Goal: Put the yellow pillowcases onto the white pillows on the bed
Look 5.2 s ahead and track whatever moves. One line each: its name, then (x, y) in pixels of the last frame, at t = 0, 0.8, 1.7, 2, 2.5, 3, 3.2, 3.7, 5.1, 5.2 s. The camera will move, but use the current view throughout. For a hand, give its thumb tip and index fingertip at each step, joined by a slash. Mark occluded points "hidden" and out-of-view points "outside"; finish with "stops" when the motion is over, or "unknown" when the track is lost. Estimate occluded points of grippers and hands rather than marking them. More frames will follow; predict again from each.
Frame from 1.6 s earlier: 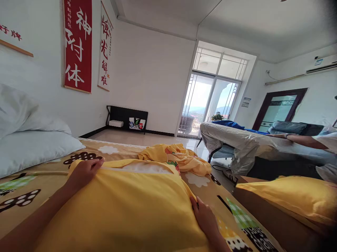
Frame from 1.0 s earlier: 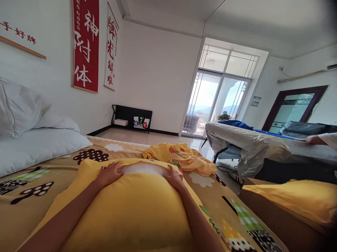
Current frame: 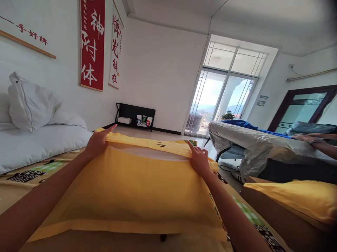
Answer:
pillow in yellow rabbit-print pillowcase: (140, 185) (139, 199) (139, 198) (132, 202) (143, 194) (144, 207) (143, 205) (136, 207) (127, 182) (126, 182)
left hand: (107, 143)/(115, 129) (101, 174)/(113, 168) (97, 178)/(109, 182) (86, 189)/(99, 193) (103, 149)/(111, 149) (113, 170)/(116, 171) (111, 167)/(115, 168) (107, 171)/(110, 165) (106, 172)/(106, 173) (105, 173)/(105, 173)
right hand: (194, 160)/(186, 146) (187, 184)/(181, 172) (192, 178)/(188, 174) (175, 181)/(176, 164) (196, 164)/(197, 156) (186, 181)/(185, 172) (178, 159)/(178, 144) (152, 173)/(151, 166) (113, 169)/(114, 172) (112, 170)/(113, 172)

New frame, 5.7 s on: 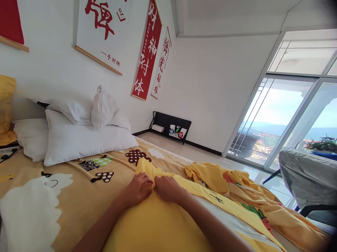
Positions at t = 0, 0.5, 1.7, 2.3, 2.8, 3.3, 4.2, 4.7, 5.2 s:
pillow in yellow rabbit-print pillowcase: (176, 219) (174, 220) (170, 229) (181, 244) outside outside (189, 237) stops
left hand: (151, 190)/(154, 185) (152, 188)/(155, 185) (150, 182)/(153, 184) (145, 185)/(149, 186) (147, 188)/(151, 189) (152, 189)/(148, 188) (252, 228)/(251, 227) (247, 218)/(246, 223) (256, 225)/(251, 223)
right hand: (160, 188)/(157, 185) (159, 182)/(156, 183) (175, 192)/(173, 191) (208, 209)/(203, 207) outside outside (258, 228)/(254, 232) (256, 229)/(252, 234) (292, 251)/outside

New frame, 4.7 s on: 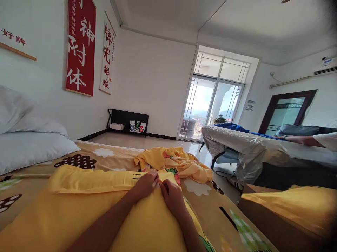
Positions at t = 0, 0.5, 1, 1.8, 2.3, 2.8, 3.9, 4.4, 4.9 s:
pillow in yellow rabbit-print pillowcase: (108, 216) (109, 217) (111, 216) (106, 233) (101, 234) (110, 219) (112, 215) (120, 192) (113, 227)
left hand: (158, 179)/(158, 183) (161, 181)/(160, 181) (160, 183)/(160, 186) (64, 193)/(58, 197) (65, 163)/(69, 166) (71, 175)/(71, 177) (48, 189)/(50, 200) (38, 154)/(38, 169) (45, 170)/(39, 161)
right hand: (162, 184)/(162, 188) (181, 188)/(181, 192) (174, 191)/(173, 194) unknown

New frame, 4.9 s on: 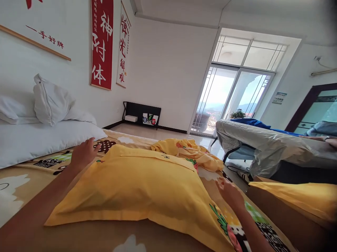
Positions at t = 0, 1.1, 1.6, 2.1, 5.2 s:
pillow in yellow rabbit-print pillowcase: (145, 188) (147, 182) (154, 167) (159, 187) hidden
left hand: (101, 146)/(95, 141) (122, 153)/(119, 153) (116, 114)/(116, 121) (85, 100)/(88, 108) (110, 159)/(114, 164)

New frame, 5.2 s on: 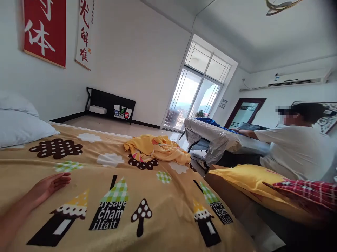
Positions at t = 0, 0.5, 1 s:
left hand: (60, 170)/(68, 175) (80, 184)/(78, 185) (85, 185)/(85, 185)

